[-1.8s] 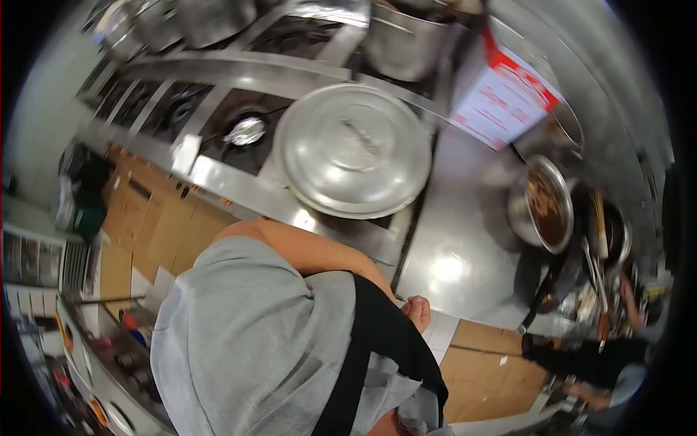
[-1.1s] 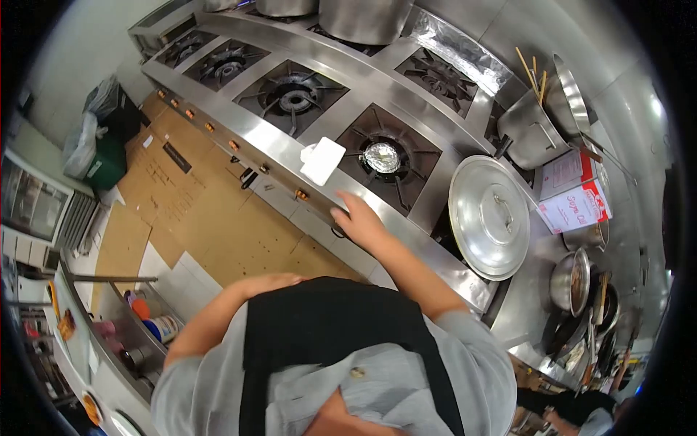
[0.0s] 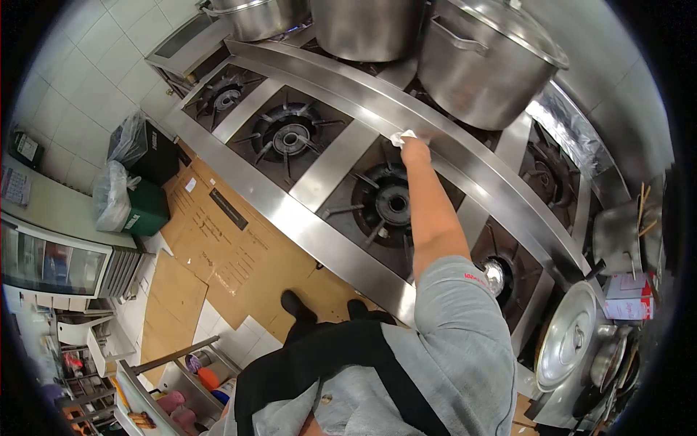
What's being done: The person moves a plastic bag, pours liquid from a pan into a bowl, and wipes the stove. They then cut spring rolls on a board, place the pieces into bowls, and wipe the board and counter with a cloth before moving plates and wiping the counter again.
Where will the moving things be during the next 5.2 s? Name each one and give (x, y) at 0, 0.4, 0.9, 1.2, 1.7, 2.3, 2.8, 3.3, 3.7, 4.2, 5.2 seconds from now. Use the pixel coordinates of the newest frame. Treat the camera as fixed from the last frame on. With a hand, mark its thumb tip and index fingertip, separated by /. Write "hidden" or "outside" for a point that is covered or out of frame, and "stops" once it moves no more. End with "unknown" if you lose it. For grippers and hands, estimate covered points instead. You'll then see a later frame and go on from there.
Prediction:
white paper towel: (402, 137) (356, 112) (467, 181) (342, 98) (329, 68) (486, 172) (291, 83) (243, 129) (134, 167) (89, 131) hidden
left hand: (278, 350)/(279, 347) (226, 296)/(228, 293) (207, 293)/(208, 292) (212, 279)/(214, 279) (211, 295)/(211, 293) (209, 268)/(210, 266) (174, 271)/(176, 270) (176, 300)/(177, 298) (156, 272)/(159, 277) (136, 241)/(142, 243) (114, 318)/(118, 320)
right hand: (406, 145)/(403, 138) (356, 118)/(354, 113) (462, 176)/(467, 178) (339, 102)/(336, 98) (321, 79)/(322, 76) (476, 180)/(476, 170) (292, 86)/(290, 83) (237, 130)/(238, 125) (130, 164)/(129, 166) (91, 131)/(89, 129) (101, 294)/(103, 296)

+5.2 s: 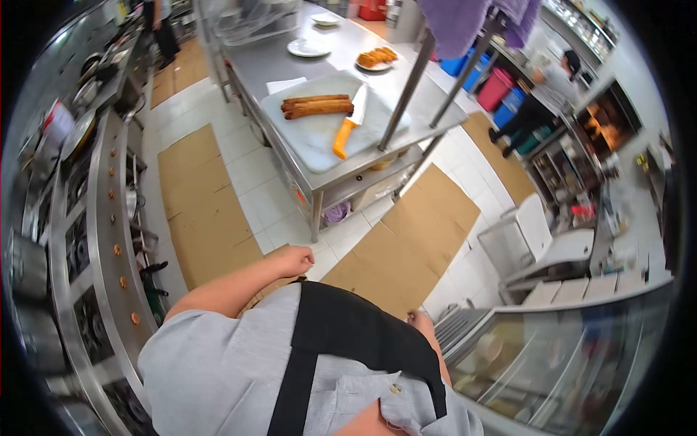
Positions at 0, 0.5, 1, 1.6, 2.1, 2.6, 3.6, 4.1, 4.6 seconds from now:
square white bowl: (326, 19) (326, 19) (326, 19) (326, 19) (326, 19) (326, 19) (292, 27) (278, 56) (279, 58)
left hand: (311, 266)/(310, 263) (248, 197)/(251, 194) (207, 130)/(204, 135) (255, 61)/(258, 61) (291, 35)/(293, 33) (257, 50)/(260, 41) (226, 64)/(228, 65) (260, 55)/(265, 56) (281, 69)/(288, 59)
right hand: (408, 316)/(409, 313) (353, 148)/(357, 140) (355, 126)/(365, 131) (375, 132)/(377, 142) (365, 139)/(372, 144) (332, 30)/(339, 28) (277, 33)/(279, 32) (258, 63)/(262, 62) (344, 121)/(357, 122)

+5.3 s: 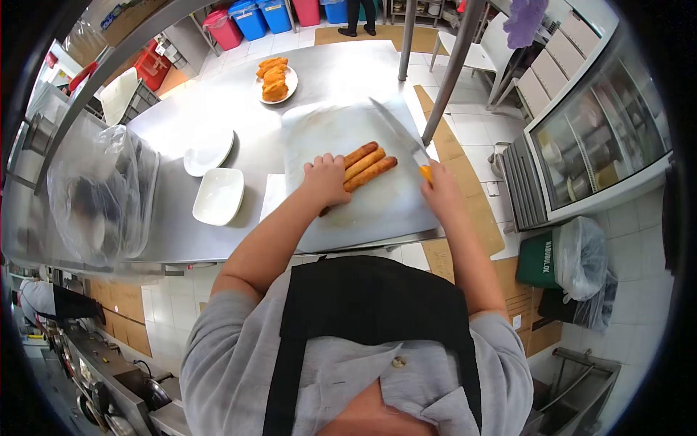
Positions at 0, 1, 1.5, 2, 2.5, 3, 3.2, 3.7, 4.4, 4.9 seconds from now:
knife with orange handle: (412, 147) (388, 174) (353, 184) (350, 181) (342, 163) (344, 163) (348, 180) (333, 199) (320, 172) (322, 173)
left hand: (346, 198)/(338, 164) (337, 200)/(326, 167) (337, 194)/(325, 168) (336, 192)/(327, 167) (335, 192)/(325, 165) (331, 191)/(322, 159) (312, 192)/(304, 161) (317, 202)/(305, 172) (316, 196)/(304, 171) (316, 204)/(301, 174)
right hand: (425, 182)/(433, 160) (399, 222)/(405, 192) (372, 241)/(369, 207) (371, 237)/(363, 200) (355, 204)/(347, 172) (359, 214)/(354, 180) (359, 236)/(357, 201) (351, 257)/(345, 221) (333, 214)/(324, 181) (332, 214)/(329, 181)

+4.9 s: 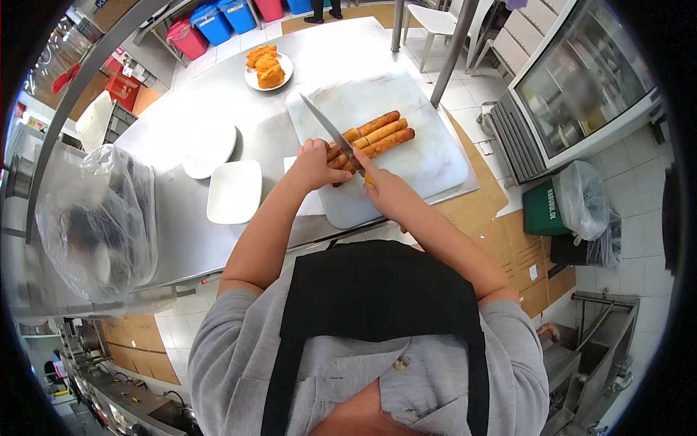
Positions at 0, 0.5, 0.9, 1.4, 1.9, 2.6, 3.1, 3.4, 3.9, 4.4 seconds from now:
knife with orange handle: (344, 147) (398, 147) (394, 149) (411, 152) (411, 151) (407, 146) (411, 150) (381, 120) (382, 119) (409, 99)
left hand: (347, 178)/(323, 151) (351, 177)/(324, 146) (347, 179)/(323, 154) (367, 162)/(337, 122) (391, 145)/(368, 119) (388, 147)/(366, 118) (390, 154)/(367, 122) (389, 151)/(366, 121) (305, 120)/(298, 128) (299, 195)/(287, 174)
right hand: (370, 184)/(361, 150) (418, 195)/(417, 158) (415, 195)/(414, 159) (434, 200)/(431, 166) (434, 199)/(430, 166) (439, 201)/(428, 165) (444, 205)/(432, 170) (411, 164)/(395, 131) (408, 158)/(397, 126) (432, 133)/(424, 111)

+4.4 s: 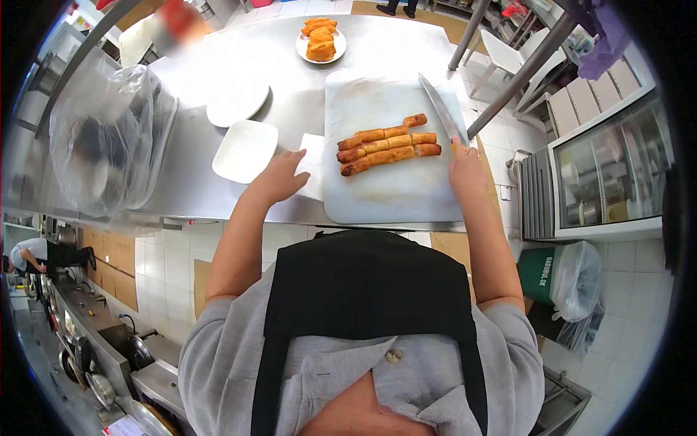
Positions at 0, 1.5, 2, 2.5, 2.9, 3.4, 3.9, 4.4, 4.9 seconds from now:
bunch of fried spring rolls: (386, 146) (375, 142) (241, 155) (232, 156) (238, 147) (396, 146) (380, 146) (248, 145) (236, 150)
left hand: (305, 177)/(301, 152) (289, 173)/(275, 127) (242, 173)/(230, 128) (224, 161)/(220, 150) (292, 167)/(296, 150) (380, 168)/(379, 144) (375, 174)/(374, 148) (242, 166)/(231, 143) (238, 175)/(222, 139)
right hand: (457, 163)/(458, 139) (393, 146)/(378, 119) (263, 156)/(248, 138) (255, 160)/(247, 143) (342, 158)/(338, 151) (408, 164)/(403, 140) (403, 166)/(395, 141) (276, 147)/(265, 130) (257, 155)/(240, 130)

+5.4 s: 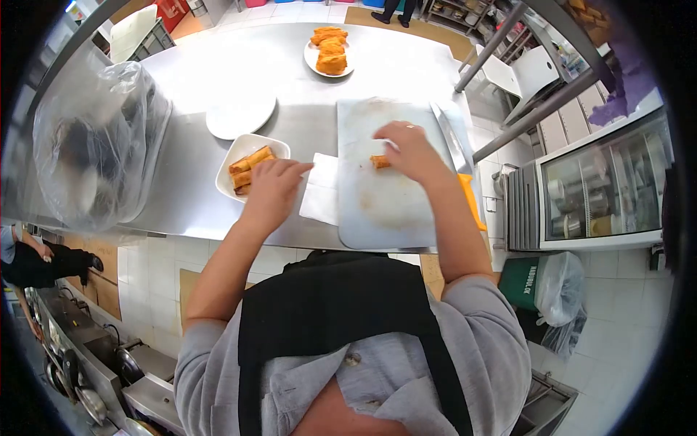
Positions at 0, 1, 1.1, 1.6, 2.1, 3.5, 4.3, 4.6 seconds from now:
square white bowl: (251, 167) (251, 167) (251, 167) (251, 167) (251, 167) (375, 71) (392, 60) (392, 60)
bunch of fried spring rolls: (251, 169) (265, 165) (258, 166) (246, 168) (249, 169) (376, 69) (392, 56) (392, 56)
left hand: (300, 182)/(307, 169) (257, 165)/(245, 148) (242, 170)/(232, 153) (238, 180)/(233, 158) (245, 178)/(240, 156) (257, 241)/(240, 223) (288, 241)/(274, 221) (305, 208)/(305, 196)
right hand: (388, 150)/(377, 140) (323, 152)/(308, 135) (292, 152)/(277, 135) (269, 158)/(254, 134) (273, 157)/(269, 139) (397, 77)/(399, 87) (417, 66)/(414, 74) (424, 153)/(420, 152)

